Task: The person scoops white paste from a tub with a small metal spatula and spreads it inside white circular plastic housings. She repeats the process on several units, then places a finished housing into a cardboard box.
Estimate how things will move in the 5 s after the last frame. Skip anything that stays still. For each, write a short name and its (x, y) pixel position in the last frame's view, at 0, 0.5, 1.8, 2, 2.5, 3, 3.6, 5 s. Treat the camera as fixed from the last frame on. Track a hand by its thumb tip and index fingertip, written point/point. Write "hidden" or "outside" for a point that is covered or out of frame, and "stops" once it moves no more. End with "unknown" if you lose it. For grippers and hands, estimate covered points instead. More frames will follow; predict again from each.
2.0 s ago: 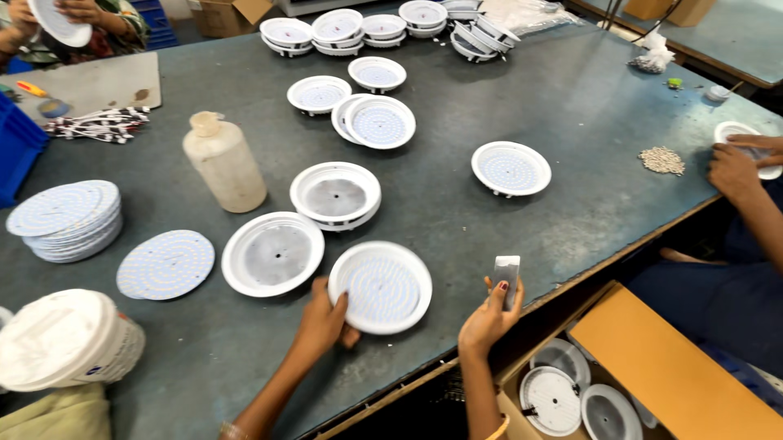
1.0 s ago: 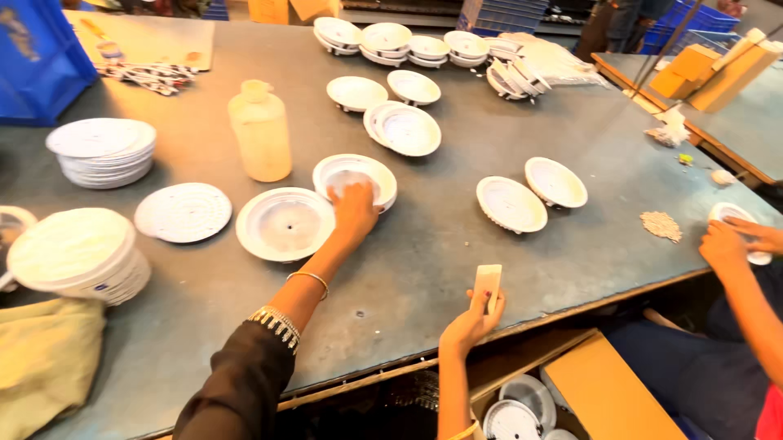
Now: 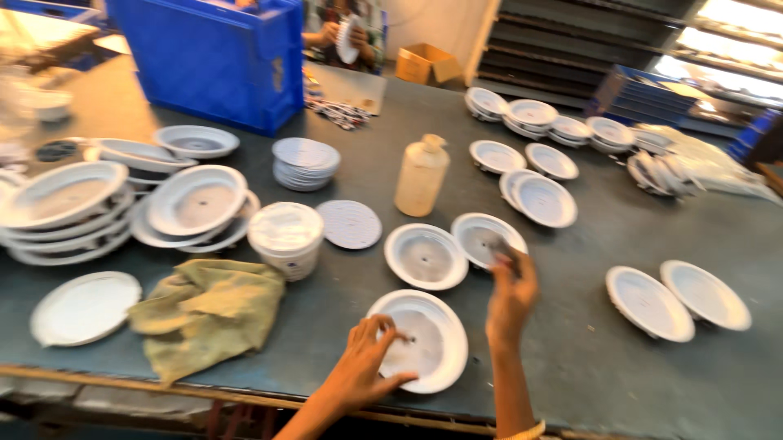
small metal spatula: (502, 251) (309, 218) (295, 215) (309, 207) (432, 256) (449, 307) (450, 319) (441, 361)
white round plastic housing: (415, 340) (415, 334) (418, 338) (417, 340) (414, 343) (434, 321) (441, 324) (445, 326)
left hand: (409, 375)/(400, 340) (381, 327)/(378, 305) (423, 297)/(422, 302) (421, 295)/(425, 298) (415, 297)/(422, 299) (425, 277)/(445, 273) (429, 288)/(440, 275) (435, 297)/(447, 283)
right hand: (500, 264)/(507, 250) (330, 220)/(306, 219) (293, 219)/(302, 202) (302, 213)/(315, 200) (437, 262)/(440, 252) (447, 333)/(457, 306) (448, 366)/(451, 333) (460, 385)/(436, 361)

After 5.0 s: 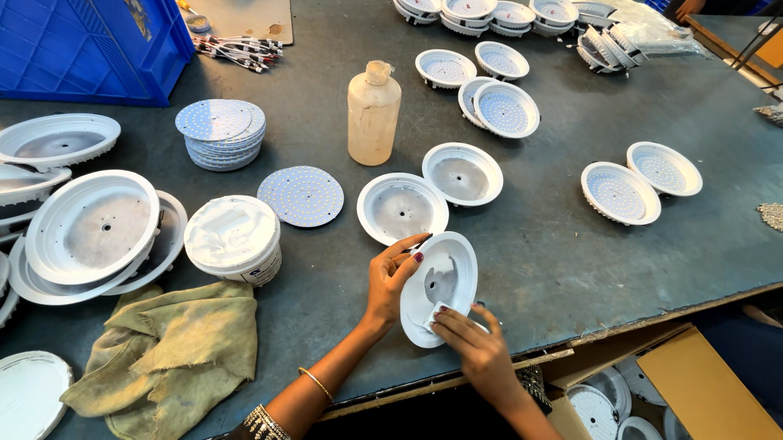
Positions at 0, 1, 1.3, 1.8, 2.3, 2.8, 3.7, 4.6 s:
small metal spatula: (439, 318) (435, 305) (460, 299) (456, 266) (468, 280) (432, 293) (453, 324) (433, 304)
right hand: (462, 334)/(435, 320) (443, 313)/(441, 300) (460, 306)/(451, 279) (459, 277)/(459, 257) (467, 283)/(468, 290) (438, 302)/(437, 281) (458, 335)/(444, 313) (441, 321)/(431, 292)

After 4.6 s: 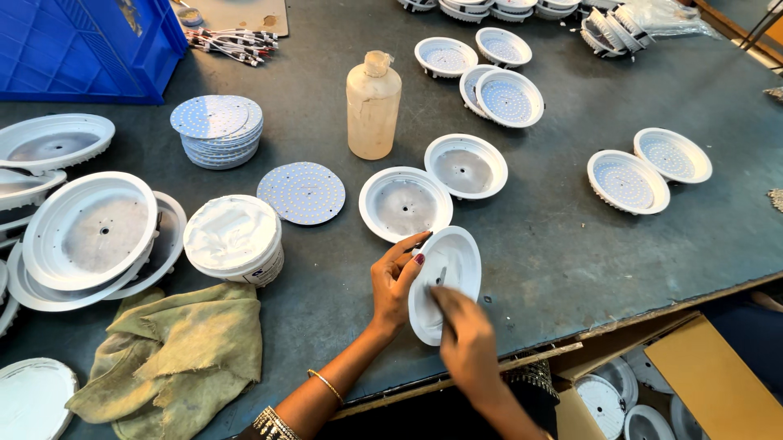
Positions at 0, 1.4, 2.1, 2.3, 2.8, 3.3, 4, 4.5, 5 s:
small metal spatula: (438, 299) (447, 320) (488, 312) (511, 315) (504, 295) (510, 261) (385, 127) (247, 207) (262, 193)
white round plastic housing: (444, 285) (447, 287) (466, 297) (474, 296) (460, 289) stops
round flat LED board: (301, 193) (301, 193) (301, 193) (301, 193) (302, 192) (367, 190) (381, 215) (377, 213) (375, 214)
left hand: (421, 258)/(426, 235) (424, 264)/(429, 240) (426, 257)/(432, 250) (428, 258)/(430, 256) (324, 219)/(312, 197) (338, 204)/(340, 196) (334, 207)/(374, 188) (331, 204)/(376, 187) (324, 204)/(374, 183)
right hand: (447, 316)/(436, 287) (453, 327)/(447, 304) (487, 324)/(486, 305) (509, 321)/(508, 303) (501, 302)/(495, 288) (511, 268)/(505, 258) (394, 138)/(392, 121) (255, 207)/(242, 205) (257, 195)/(248, 170)

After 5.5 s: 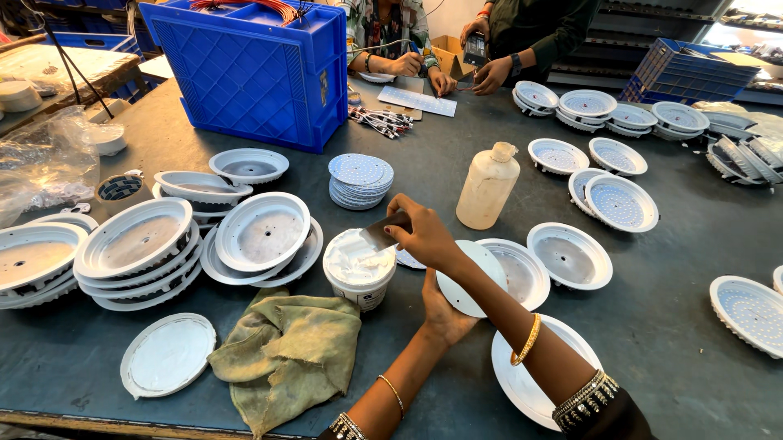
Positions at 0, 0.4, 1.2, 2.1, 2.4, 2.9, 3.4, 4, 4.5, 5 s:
small metal spatula: (385, 230) (395, 232) (476, 246) (504, 265) (510, 269) (482, 298) (487, 277) (485, 298) (494, 321) (504, 317)
left hand: (427, 258)/(474, 253) (428, 259)/(473, 251) (416, 259)/(465, 251) (449, 272)/(473, 253) (464, 278)/(481, 258) (450, 262)/(486, 269) (437, 253)/(490, 263) (429, 252)/(478, 258) (465, 276)/(471, 260) (478, 288)/(459, 249)
right hand: (387, 230)/(394, 219) (402, 233)/(407, 224) (489, 262)/(480, 241) (511, 266)/(511, 281) (506, 271)/(504, 258) (479, 302)/(477, 281) (511, 293)/(494, 276) (500, 317)/(485, 295) (489, 321)/(488, 318) (499, 317)/(498, 318)

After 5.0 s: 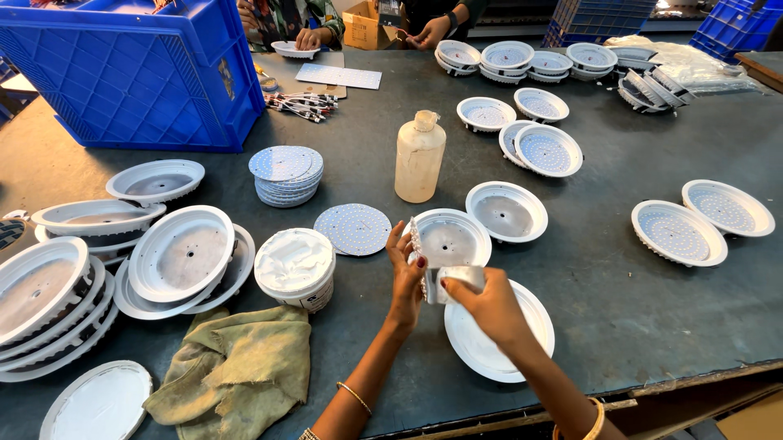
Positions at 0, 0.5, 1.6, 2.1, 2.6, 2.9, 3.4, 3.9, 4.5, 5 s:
small metal spatula: (453, 282) (434, 272) (427, 239) (440, 272) (434, 303) (546, 321) (615, 327) (612, 328) (615, 338) (630, 347)
white round plastic housing: (499, 329) (499, 329) (499, 329) (499, 329) (499, 329) (499, 329) (499, 329) (499, 329) (490, 330) (597, 268)
round flat LED board: (418, 258) (415, 260) (422, 267) (413, 261) (412, 264) (425, 265) (507, 333) (500, 332) (493, 330) (597, 268)
left hand: (421, 260)/(400, 225) (400, 255)/(407, 226) (381, 248)/(423, 240) (369, 243)/(418, 232) (367, 247)/(418, 235) (378, 248)/(430, 234) (509, 386)/(520, 317) (471, 321)/(468, 297) (440, 314)/(426, 301) (549, 268)/(535, 260)
right hand: (447, 283)/(447, 284) (429, 275)/(433, 267) (434, 249)/(419, 232) (448, 282)/(436, 265) (448, 323)/(432, 295) (538, 305)/(532, 289) (616, 336)/(620, 327) (613, 335)/(615, 327) (616, 345)/(613, 335) (634, 360)/(624, 344)

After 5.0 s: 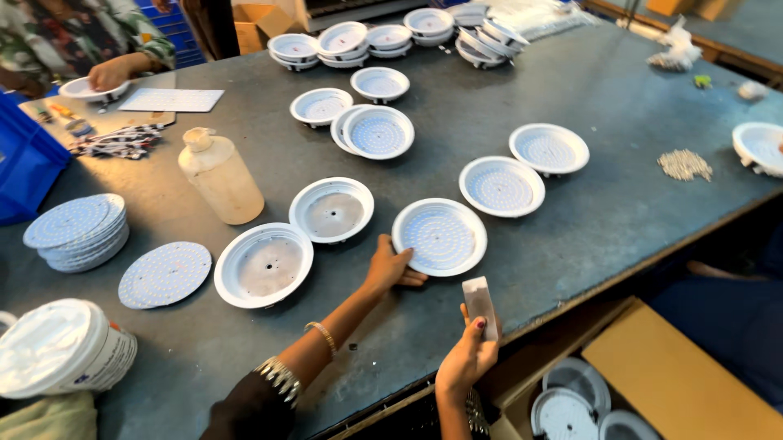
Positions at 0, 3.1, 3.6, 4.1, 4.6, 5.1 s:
small metal spatula: (480, 307) (488, 277) (490, 277) (487, 280) (480, 286) (485, 287)
white round plastic housing: (439, 237) (474, 176) stops
round flat LED board: (439, 237) (474, 177) stops
white round plastic housing: (264, 264) (264, 264) (264, 264) (264, 264) (298, 250) (316, 289)
right hand: (479, 320)/(478, 304) (492, 285)/(495, 278) (494, 286)/(496, 277) (492, 288)/(495, 278) (484, 294)/(484, 283) (490, 296)/(489, 285)

